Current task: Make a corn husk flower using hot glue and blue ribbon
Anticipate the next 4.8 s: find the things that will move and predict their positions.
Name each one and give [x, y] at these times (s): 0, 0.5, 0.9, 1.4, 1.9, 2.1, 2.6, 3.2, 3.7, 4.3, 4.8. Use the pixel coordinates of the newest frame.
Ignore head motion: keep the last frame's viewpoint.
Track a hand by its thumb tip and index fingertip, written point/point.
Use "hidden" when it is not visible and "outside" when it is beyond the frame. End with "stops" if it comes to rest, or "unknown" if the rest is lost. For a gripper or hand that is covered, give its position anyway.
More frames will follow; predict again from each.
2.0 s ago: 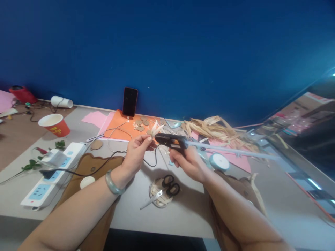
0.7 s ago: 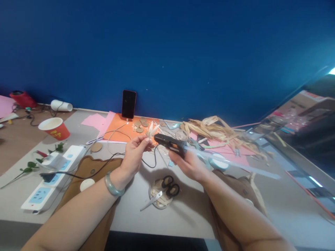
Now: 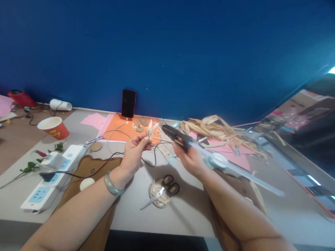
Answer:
corn husk flower: [150, 131] [149, 131] [154, 133] [162, 140] [163, 141] stops
left hand: [150, 136]/[149, 138] [149, 136]/[147, 137] [154, 140]/[152, 142] [160, 146]/[160, 146] [161, 146]/[160, 147] [162, 146]/[160, 147] [161, 146]/[160, 148] [162, 147]/[160, 149] stops
right hand: [175, 144]/[175, 145] [184, 146]/[180, 140] [178, 146]/[176, 138] [162, 145]/[161, 146] [161, 146]/[162, 148] [161, 146]/[162, 148] stops

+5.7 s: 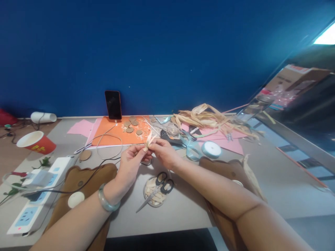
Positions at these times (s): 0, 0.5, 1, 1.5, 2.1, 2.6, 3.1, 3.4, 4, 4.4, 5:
corn husk flower: [149, 141] [149, 140] [142, 136] [143, 136] [142, 136] [141, 136] [147, 134] [150, 132] stops
left hand: [149, 147]/[149, 148] [149, 148]/[149, 148] [142, 143]/[141, 141] [144, 145]/[144, 143] [146, 144]/[147, 142] [146, 144]/[150, 144] [145, 144]/[144, 140] [142, 143]/[140, 140] [133, 145]/[136, 149] [139, 145]/[141, 143] [136, 143]/[140, 147]
right hand: [148, 146]/[151, 149] [148, 145]/[150, 149] [145, 147]/[145, 144] [142, 149]/[144, 151] [144, 146]/[146, 149] [145, 145]/[147, 148] [149, 141]/[151, 145] stops

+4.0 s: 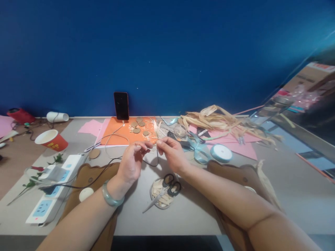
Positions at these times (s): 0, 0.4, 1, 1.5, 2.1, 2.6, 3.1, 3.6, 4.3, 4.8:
left hand: [141, 145]/[144, 149] [147, 146]/[149, 143] [144, 143]/[148, 148] [154, 149]/[151, 149] [145, 140]/[148, 150] [151, 144]/[149, 149] [154, 147]/[152, 149] [150, 144]/[150, 146] [150, 143]/[146, 151] [146, 140]/[146, 151]

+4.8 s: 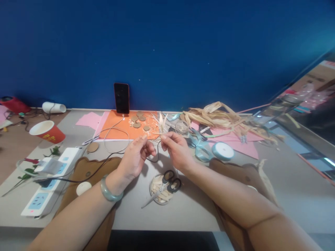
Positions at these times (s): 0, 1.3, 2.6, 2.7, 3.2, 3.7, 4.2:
left hand: [148, 135]/[148, 146] [151, 139]/[147, 146] [154, 140]/[152, 145] [152, 136]/[151, 146] [157, 143]/[155, 142] [152, 142]/[147, 145] [154, 144]/[151, 143]

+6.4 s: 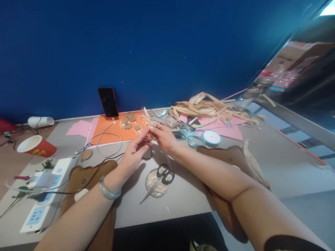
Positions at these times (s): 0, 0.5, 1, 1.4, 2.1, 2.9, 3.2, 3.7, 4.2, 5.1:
corn husk flower: [148, 118] [148, 118] [136, 131] [137, 131] [129, 126] [135, 129] stops
black-handled scissors: [159, 179] [159, 179] [159, 179] [159, 179] [159, 179] [159, 179] [159, 179] [158, 182] [152, 173] [152, 170]
round dish of husk petals: [157, 183] [157, 183] [157, 183] [157, 183] [157, 183] [157, 183] [157, 183] [156, 184] [151, 175] [150, 173]
left hand: [151, 146]/[150, 129] [141, 141]/[143, 134] [143, 138]/[140, 137] [145, 138]/[143, 139] [135, 133]/[132, 135] [140, 136]/[138, 137] stops
right hand: [149, 127]/[150, 130] [152, 126]/[152, 132] [144, 140]/[145, 142] [144, 141]/[145, 143] [157, 129]/[156, 130] [154, 157]/[151, 157] [168, 171]/[163, 167] [167, 189]/[151, 172] [162, 181]/[148, 167] [152, 159]/[151, 158]

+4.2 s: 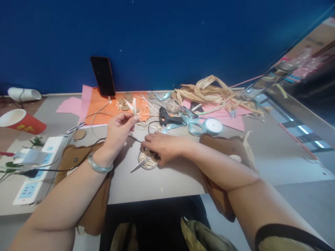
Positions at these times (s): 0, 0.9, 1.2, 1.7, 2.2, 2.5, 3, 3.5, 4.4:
corn husk flower: [133, 108] [135, 108] [135, 108] [135, 109] [140, 114] [140, 114] [138, 111] [140, 112] [139, 113]
left hand: [139, 116]/[135, 119] [138, 117]/[136, 118] [139, 118]/[135, 118] [140, 118]/[136, 118] [145, 121]/[140, 124] [144, 120]/[139, 124] [142, 119]/[137, 121] [143, 122]/[139, 124] [146, 122]/[146, 122]
right hand: [159, 164]/[146, 151] [151, 143]/[149, 142] [149, 146]/[149, 148] [149, 146]/[149, 147] [150, 122]/[154, 122] [151, 115]/[154, 116] [152, 111]/[152, 120] [147, 122]/[150, 129] [149, 115]/[150, 120]

